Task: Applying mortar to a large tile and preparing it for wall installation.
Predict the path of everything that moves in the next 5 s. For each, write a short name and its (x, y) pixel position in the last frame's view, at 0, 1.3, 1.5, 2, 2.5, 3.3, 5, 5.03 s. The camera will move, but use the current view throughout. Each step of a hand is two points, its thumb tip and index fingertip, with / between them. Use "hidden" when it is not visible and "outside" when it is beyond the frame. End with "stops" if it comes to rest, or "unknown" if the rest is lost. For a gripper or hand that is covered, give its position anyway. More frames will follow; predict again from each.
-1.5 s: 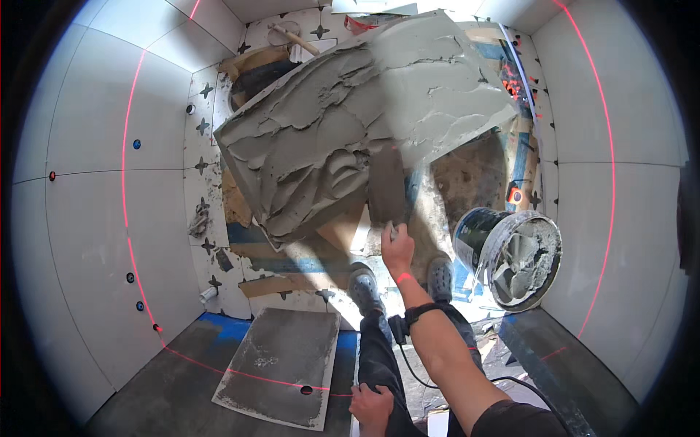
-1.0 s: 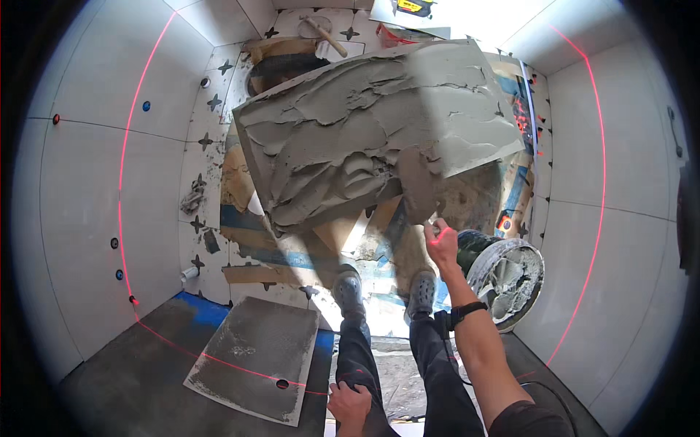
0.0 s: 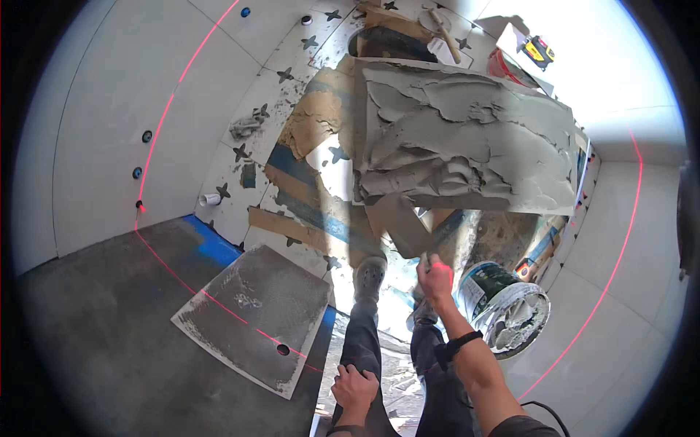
steel trowel with wooden handle: (405, 232) (349, 197) (392, 153) (387, 131) (354, 228) (405, 196) (385, 261) (393, 257)
left hand: (366, 373)/(352, 372) (370, 363)/(356, 362) (368, 360)/(353, 359) (371, 353)/(356, 353) (395, 354)/(365, 348) (375, 366)/(356, 361) (373, 373)/(360, 372) (374, 372)/(361, 371)
right hand: (419, 261)/(427, 264) (384, 219)/(396, 215) (419, 174)/(425, 175) (411, 152)/(419, 154) (387, 243)/(397, 242) (402, 231)/(403, 241) (389, 305)/(396, 304) (396, 300)/(403, 300)

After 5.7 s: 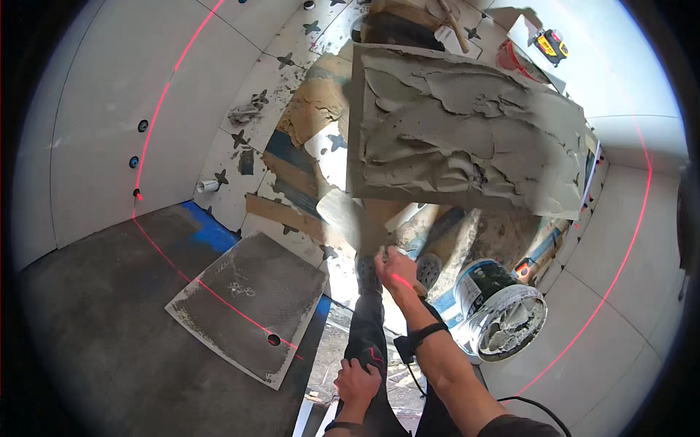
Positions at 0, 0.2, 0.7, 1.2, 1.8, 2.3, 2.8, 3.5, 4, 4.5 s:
steel trowel with wooden handle: (359, 227) (355, 239) (441, 181) (464, 197) (444, 206) (500, 207) (536, 227) (552, 186) (520, 129) (404, 113)
left hand: (369, 367)/(356, 366) (370, 362)/(356, 361) (363, 355)/(348, 351) (365, 357)/(343, 343) (390, 386)/(357, 364) (353, 382)/(344, 383) (354, 384)/(339, 373) (395, 373)/(371, 353) (379, 350)/(353, 333) (349, 331)/(322, 315)
right hand: (378, 253)/(387, 256) (381, 263)/(391, 265) (447, 222)/(457, 225) (474, 235)/(477, 236) (449, 244)/(455, 250) (510, 253)/(511, 253) (528, 261)/(529, 263) (551, 216)/(552, 219) (522, 154)/(524, 162) (422, 149)/(431, 150)

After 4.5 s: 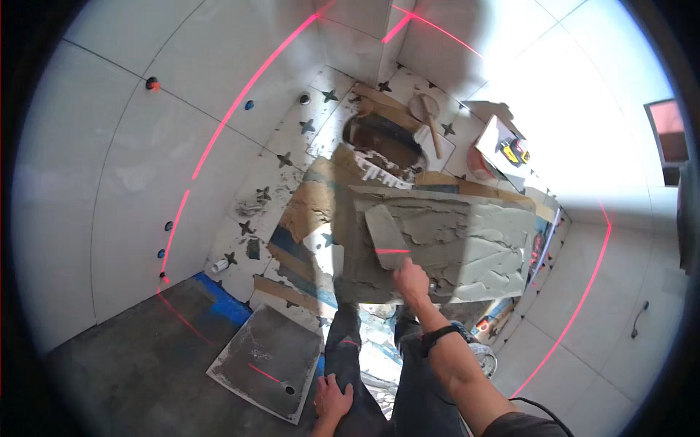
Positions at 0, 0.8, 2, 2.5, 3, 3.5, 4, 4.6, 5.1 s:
steel trowel with wooden handle: (388, 239) hidden hidden hidden hidden (509, 310) (485, 348) (389, 292) (386, 259)
left hand: (351, 386)/(333, 376) (294, 381)/(291, 376) unknown
right hand: (400, 269)/(406, 268) (333, 155)/(340, 143) (268, 122)/(285, 108) (210, 271)/(227, 258) (489, 317)/(496, 314) (516, 322)/(525, 312) (474, 369)/(482, 368) (417, 305)/(420, 306) (396, 287)/(403, 287)

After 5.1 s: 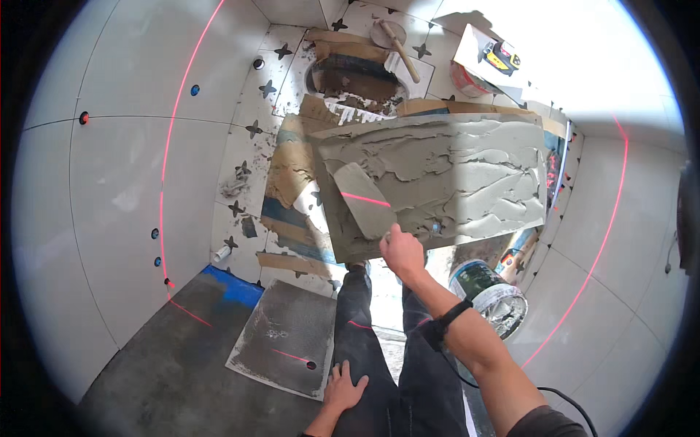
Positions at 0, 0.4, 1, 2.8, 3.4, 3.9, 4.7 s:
steel trowel with wooden handle: (369, 205) (376, 196) (381, 197) (526, 205) (500, 222) (454, 240) (507, 245)
left hand: (367, 378)/(343, 361) (361, 377)/(338, 360) (358, 376)/(335, 358) (372, 369)/(344, 346) (375, 373)/(350, 349) (371, 371)/(345, 345) (366, 365)/(341, 338)
right hand: (387, 235)/(396, 234) (395, 228)/(398, 228) (407, 223)/(410, 223) (521, 229)/(516, 231) (492, 249)/(491, 253) (454, 272)/(453, 277) (491, 261)/(487, 266)

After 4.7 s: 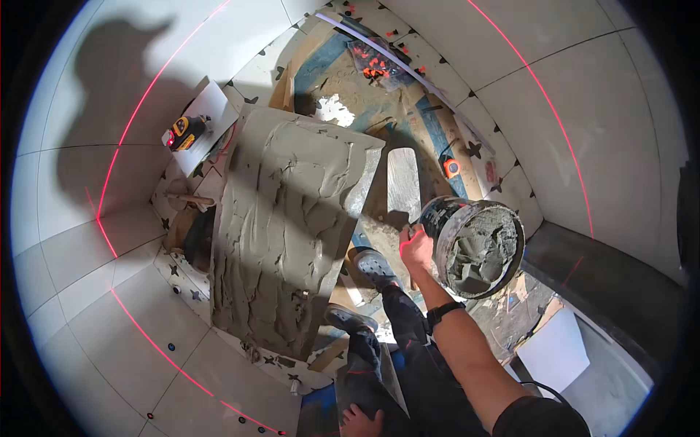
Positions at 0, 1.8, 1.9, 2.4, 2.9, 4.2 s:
steel trowel with wooden handle: (404, 192) hidden hidden hidden (455, 255) (236, 372)
left hand: (382, 412)/(351, 405) (373, 405)/(352, 401) (372, 395)/(351, 388) (355, 400)/(332, 391) (330, 418)/(308, 411) outside
right hand: (405, 226)/(410, 231) (473, 304)/(475, 300) (430, 298)/(427, 295) (320, 304)/(313, 302) (443, 282)/(443, 289) (288, 402)/(316, 405)

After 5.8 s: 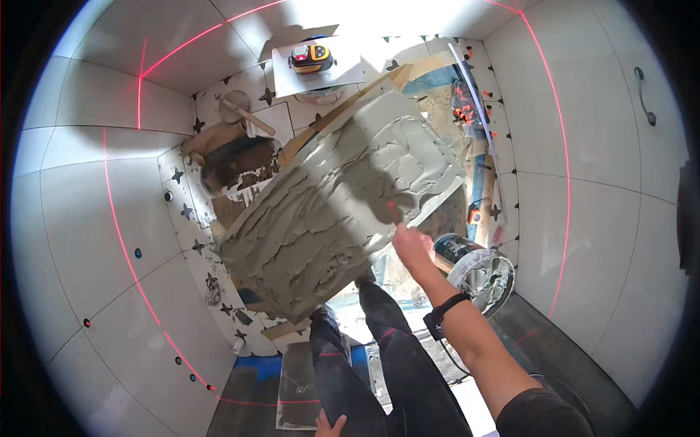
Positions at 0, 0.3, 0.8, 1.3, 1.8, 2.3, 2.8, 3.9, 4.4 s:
steel trowel with wooden handle: (382, 203) (343, 252) (343, 270) (405, 234) (435, 196) (397, 216) (473, 307) (465, 326) hidden
large mortar-coated tile: (337, 205) (337, 205) (337, 205) (337, 205) (337, 205) (337, 205) (337, 205) (331, 251) (273, 276)
right hand: (383, 243)/(390, 243) (369, 274)/(376, 273) (359, 292)/(366, 291) (419, 261)/(428, 263) (422, 221)/(427, 227) (405, 248)/(413, 248) (475, 327)/(478, 326) (458, 168)/(458, 168) (516, 162)/(499, 155)

